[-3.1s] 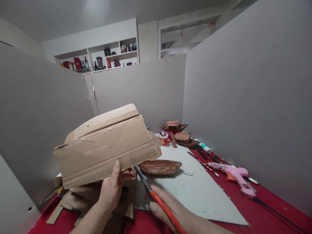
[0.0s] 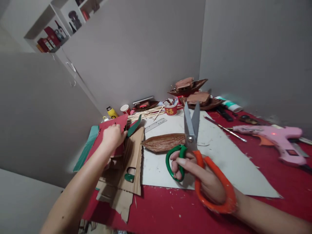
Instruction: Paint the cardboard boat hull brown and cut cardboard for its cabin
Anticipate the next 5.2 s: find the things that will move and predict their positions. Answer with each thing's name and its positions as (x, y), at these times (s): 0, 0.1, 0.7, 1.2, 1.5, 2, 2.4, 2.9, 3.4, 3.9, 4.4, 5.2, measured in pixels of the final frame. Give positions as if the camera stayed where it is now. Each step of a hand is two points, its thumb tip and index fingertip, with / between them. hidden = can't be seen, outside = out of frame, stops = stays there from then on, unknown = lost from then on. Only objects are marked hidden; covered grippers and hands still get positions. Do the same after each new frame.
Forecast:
orange and green scissors: (191, 143) (190, 145) (185, 146) (191, 140) (204, 133) (196, 142) (198, 119) (207, 127) (199, 130) stops
narrow cardboard strip with dark green back: (134, 127) (137, 123) (128, 101) (111, 108) (145, 124) (159, 137) (141, 143) (144, 141) (146, 150) (160, 161) (163, 133) (162, 126)
left hand: (124, 133)/(120, 129) (134, 132)/(131, 127) (128, 115)/(125, 112) (94, 106)/(97, 108) (119, 117)/(117, 122) (145, 130)/(146, 129) (133, 134)/(135, 128) (137, 137)/(140, 130) (144, 137)/(147, 135) (162, 164)/(167, 149) (160, 146)/(164, 140) (161, 139)/(163, 138)
right hand: (177, 157)/(172, 161) (177, 158)/(171, 161) (175, 161)/(171, 164) (178, 152)/(172, 154) (181, 147)/(175, 144) (176, 156)/(171, 151) (193, 127)/(199, 127) (212, 134)/(218, 132) (196, 126)/(198, 112) (172, 129)/(158, 128) (165, 111)/(155, 113) (156, 119)/(150, 119)

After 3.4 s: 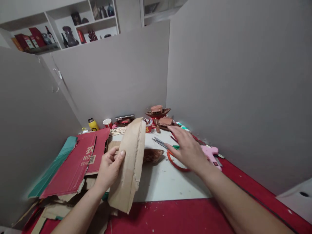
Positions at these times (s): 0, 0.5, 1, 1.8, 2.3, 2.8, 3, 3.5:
narrow cardboard strip with dark green back: (129, 162) (143, 172) (144, 150) (142, 144) (142, 141) (135, 152) (126, 155) (131, 166)
left hand: (127, 151)/(129, 149) (141, 176)/(145, 162) (140, 160)/(143, 155) (140, 154)/(142, 153) (140, 152)/(140, 152) (138, 178)/(148, 166) (127, 182)/(137, 165) (127, 180)/(142, 177)
right hand: (166, 144)/(166, 132) (150, 144)/(139, 143) (144, 129)/(137, 130) (136, 135)/(132, 135) (139, 126)/(132, 124) (145, 142)/(134, 136) (149, 135)/(140, 130) (129, 161)/(126, 159)

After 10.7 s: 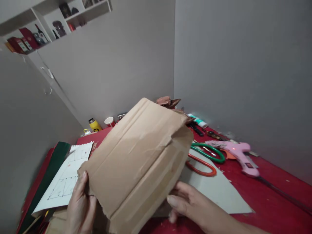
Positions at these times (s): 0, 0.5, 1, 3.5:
large cardboard sheet with red and teal back: (136, 162) (145, 171) (136, 191) (74, 162)
left hand: (88, 174)/(88, 163) (99, 181)/(104, 173) (114, 194)/(122, 178) (80, 183)/(93, 188)
right hand: (165, 193)/(155, 196) (176, 166)/(162, 157) (168, 197)/(151, 185) unknown

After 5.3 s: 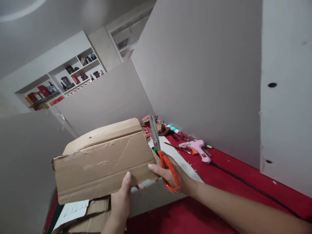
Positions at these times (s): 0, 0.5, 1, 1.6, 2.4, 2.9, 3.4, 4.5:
orange and green scissors: (157, 147) hidden hidden (147, 163) (149, 162) (148, 162) (148, 162) (149, 166)
large cardboard sheet with red and teal back: (103, 161) (59, 166) (75, 163) (79, 161) (88, 158) (90, 169) (95, 173) (93, 158)

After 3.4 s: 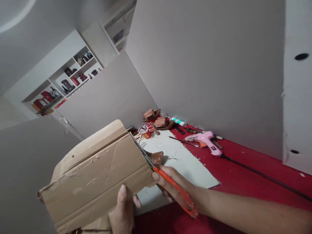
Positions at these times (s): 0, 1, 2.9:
orange and green scissors: (150, 162) (151, 166) (151, 186)
large cardboard sheet with red and teal back: (97, 177) (93, 162) (91, 171)
left hand: (124, 186)/(128, 196) (108, 180)/(104, 176) (115, 170)/(119, 167)
right hand: (149, 177)/(155, 183) (155, 179)/(157, 188) (152, 203)/(162, 203)

